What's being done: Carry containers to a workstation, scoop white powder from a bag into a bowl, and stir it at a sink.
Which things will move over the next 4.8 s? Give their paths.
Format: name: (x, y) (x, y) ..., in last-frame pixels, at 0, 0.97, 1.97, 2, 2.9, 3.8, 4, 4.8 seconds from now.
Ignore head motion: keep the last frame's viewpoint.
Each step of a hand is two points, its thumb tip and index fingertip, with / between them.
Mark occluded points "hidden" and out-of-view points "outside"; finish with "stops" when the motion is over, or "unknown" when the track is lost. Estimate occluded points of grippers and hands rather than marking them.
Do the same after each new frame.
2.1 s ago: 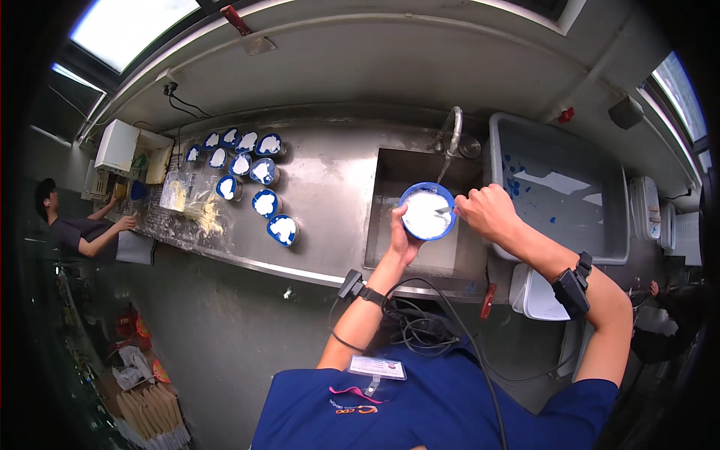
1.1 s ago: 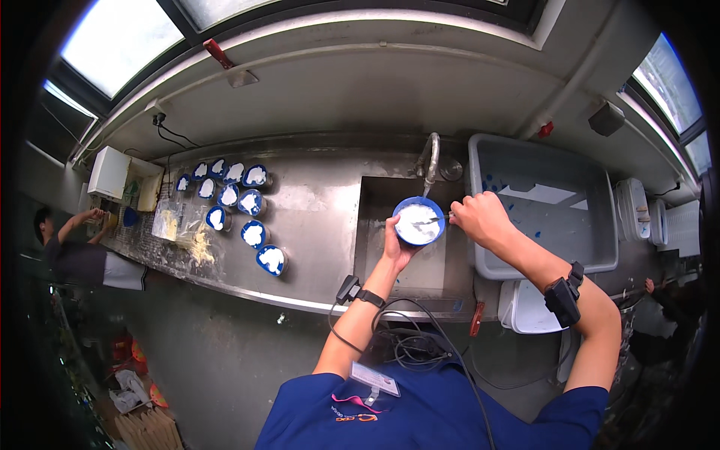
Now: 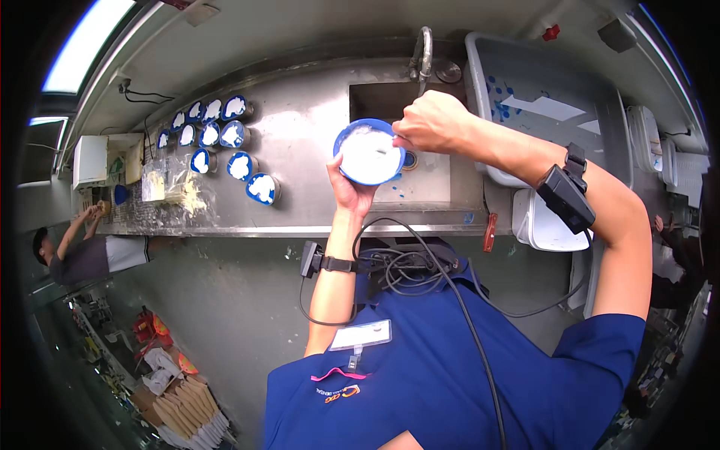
blue mixing bowl with white powder: (369, 152) (373, 143) (355, 139) (355, 140) (382, 144) (445, 124) (424, 134) (335, 177)
metal spatula with wooden handle: (397, 142) (395, 125) (394, 123) (392, 122) (417, 133) (466, 129) (450, 132) (374, 161)
left hand: (337, 153)/(362, 135) (336, 142)/(364, 126) (322, 144)/(346, 126) (322, 147)/(346, 127) (344, 145)/(371, 131) (438, 106)/(438, 104) (406, 121)/(424, 122) (304, 180)/(328, 162)
right hand: (398, 143)/(417, 128) (402, 131)/(419, 111) (398, 126)/(422, 116) (398, 125)/(423, 114) (422, 134)/(441, 128) (477, 146)/(477, 142) (464, 149)/(462, 147) (427, 91)/(421, 86)

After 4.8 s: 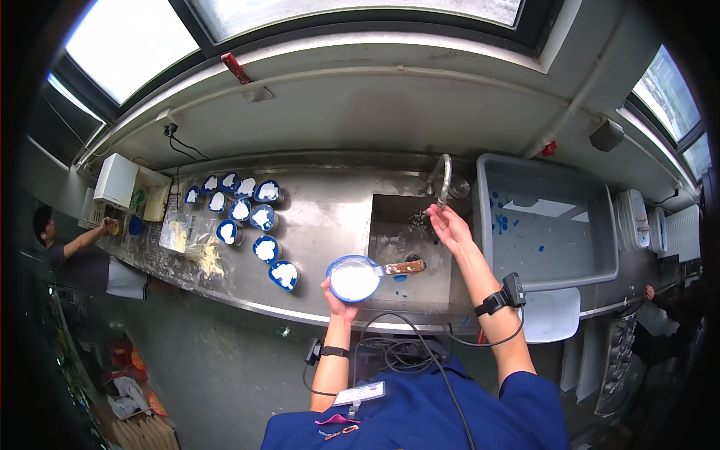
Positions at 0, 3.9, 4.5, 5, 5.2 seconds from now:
blue mixing bowl with white powder: (353, 279) (353, 283) (364, 274) (374, 274) (388, 269)
metal spatula with wooden handle: (388, 269) (393, 272) (403, 264) (413, 267) (418, 266)
left hand: (326, 278)/(348, 265) (325, 283)/(349, 266) (333, 275)/(355, 261) (345, 270)/(368, 260) (361, 262)/(383, 253)

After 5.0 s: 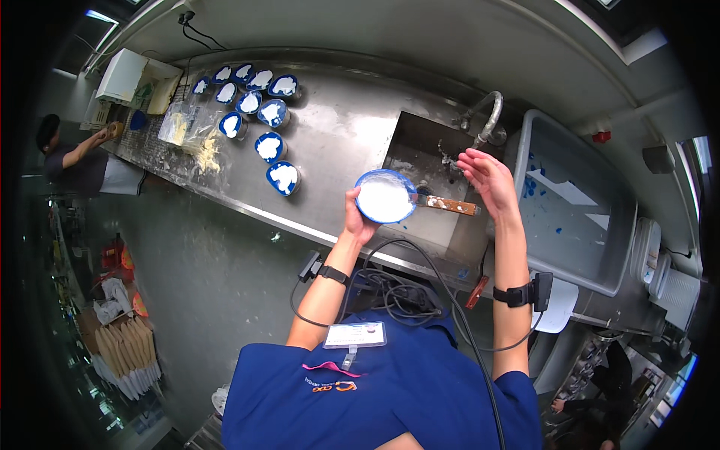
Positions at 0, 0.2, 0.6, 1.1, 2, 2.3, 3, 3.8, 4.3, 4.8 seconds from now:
blue mixing bowl with white powder: (386, 197) (404, 196) (445, 194) (482, 187) (432, 190) (449, 180) (431, 192) (381, 194) (339, 193) (360, 194)
metal spatula with wooden handle: (431, 201) (437, 202) (474, 213) (485, 220) (463, 201) (479, 193) (466, 193) (426, 198) (383, 186) (407, 192)
left hand: (356, 185)/(383, 180) (375, 180)/(402, 177) (427, 166)/(450, 175) (483, 159)/(491, 170) (416, 165)/(439, 173) (430, 159)/(453, 167) (408, 175)/(431, 175) (351, 187)/(379, 177) (311, 193)/(335, 174) (328, 193)/(354, 177)
right hand: (476, 159)/(466, 149) (435, 178)/(425, 173) (473, 219)/(481, 208) (478, 217)/(482, 210) (468, 206)/(480, 202) (485, 197)/(494, 197) (476, 198)/(488, 205) (516, 213)/(462, 174) outside unknown

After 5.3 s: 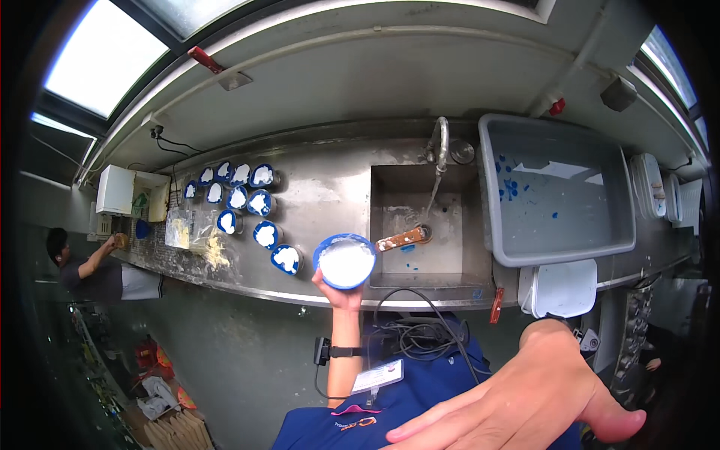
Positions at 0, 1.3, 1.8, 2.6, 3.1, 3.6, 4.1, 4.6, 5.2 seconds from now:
blue mixing bowl with white powder: (345, 262) (387, 234) (401, 240) (402, 236) (395, 239) (392, 232) (387, 237) (382, 243) (381, 243)
metal spatula with wooden handle: (388, 242) (416, 229) (436, 237) (424, 222) (417, 233) (415, 227) (417, 220) (417, 254) (403, 223)
left hand: (311, 274)/(329, 251) (361, 235)/(383, 221) (377, 240)/(397, 229) (380, 234)/(399, 223) (370, 236)/(390, 225) (365, 231)/(386, 219) (357, 236)/(379, 221) (353, 248)/(372, 232) (353, 245)/(373, 229)
right hand: (608, 418)/outside (408, 214)/(402, 210) (421, 187)/(414, 181) (434, 222)/(440, 216) (421, 232)/(438, 229) (417, 229)/(433, 218) (426, 221)/(439, 214) (413, 246)/(423, 266) (418, 224)/(411, 211)

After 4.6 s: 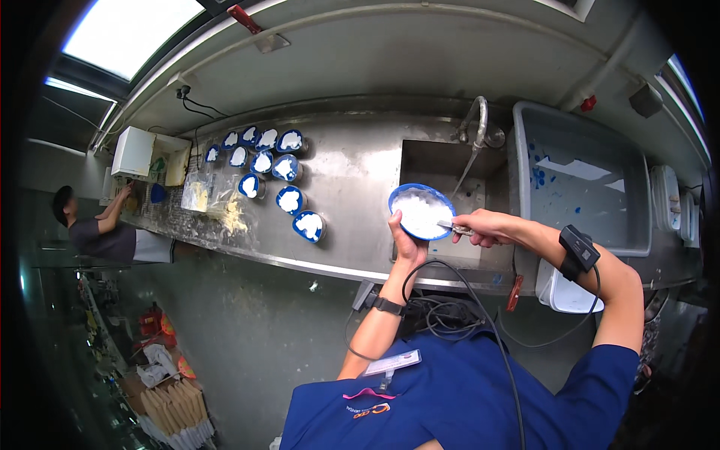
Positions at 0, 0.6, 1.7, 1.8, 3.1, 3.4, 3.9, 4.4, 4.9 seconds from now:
blue mixing bowl with white powder: (422, 211) (422, 211) (420, 212) (421, 213) (460, 190) (459, 212) (457, 211) (454, 205) (436, 207)
metal spatula with wooden handle: (456, 227) (449, 192) (454, 201) (454, 207) (495, 187) (488, 191) (484, 185) (487, 184) (472, 225)
left hand: (393, 212)/(411, 199) (393, 208)/(414, 195) (392, 208)/(413, 198) (393, 208)/(415, 197) (441, 176)/(466, 178) (436, 197)/(458, 197) (434, 197)/(455, 195) (430, 193)/(451, 188) (411, 195)/(428, 189)
right hand: (454, 218)/(460, 240) (464, 194)/(458, 180) (454, 209)/(469, 202) (454, 211)/(470, 204) (503, 195)/(508, 191) (501, 194)/(504, 189) (498, 186)/(502, 182) (497, 187)/(508, 183) (479, 222)/(485, 230)

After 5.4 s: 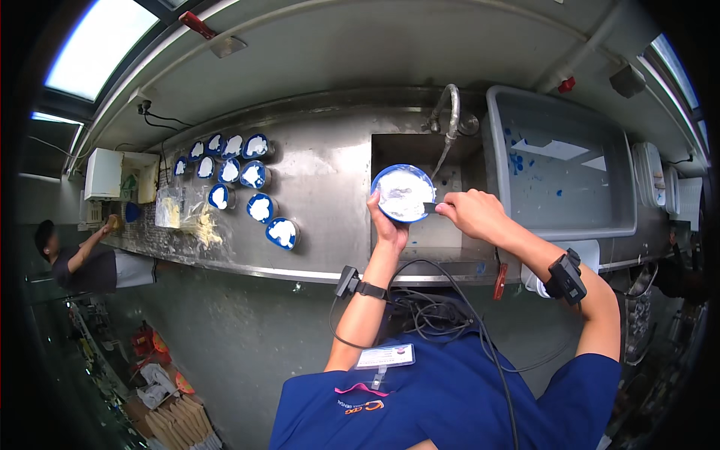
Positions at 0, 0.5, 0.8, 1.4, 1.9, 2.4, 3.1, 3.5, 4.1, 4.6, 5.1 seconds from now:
blue mixing bowl with white powder: (404, 193) (406, 195) (408, 200) (404, 208) (408, 205) (409, 203) (415, 202) (402, 206) (394, 211) (391, 198) (397, 191)
metal spatula with wooden handle: (435, 207) (444, 183) (438, 198) (438, 208) (443, 207) (432, 193) (450, 185) (430, 173) (429, 205) (431, 179) (439, 180)
left hand: (373, 192)/(393, 179) (374, 193)/(397, 179) (380, 198)/(403, 188) (377, 204)/(400, 195) (377, 201)/(400, 191) (382, 199)/(408, 189) (387, 198)/(412, 186) (373, 204)/(397, 190) (361, 207)/(384, 191) (370, 192)/(380, 180) (378, 182)/(381, 173)
right hand: (443, 208)/(453, 211) (450, 193)/(463, 189) (440, 202)/(449, 199) (432, 163)/(423, 157) (452, 157)/(443, 150) (427, 197)/(428, 187) (469, 188)/(475, 177) (445, 172)/(449, 163) (436, 202)/(450, 200) (452, 179)/(457, 170) (458, 186)/(455, 175)

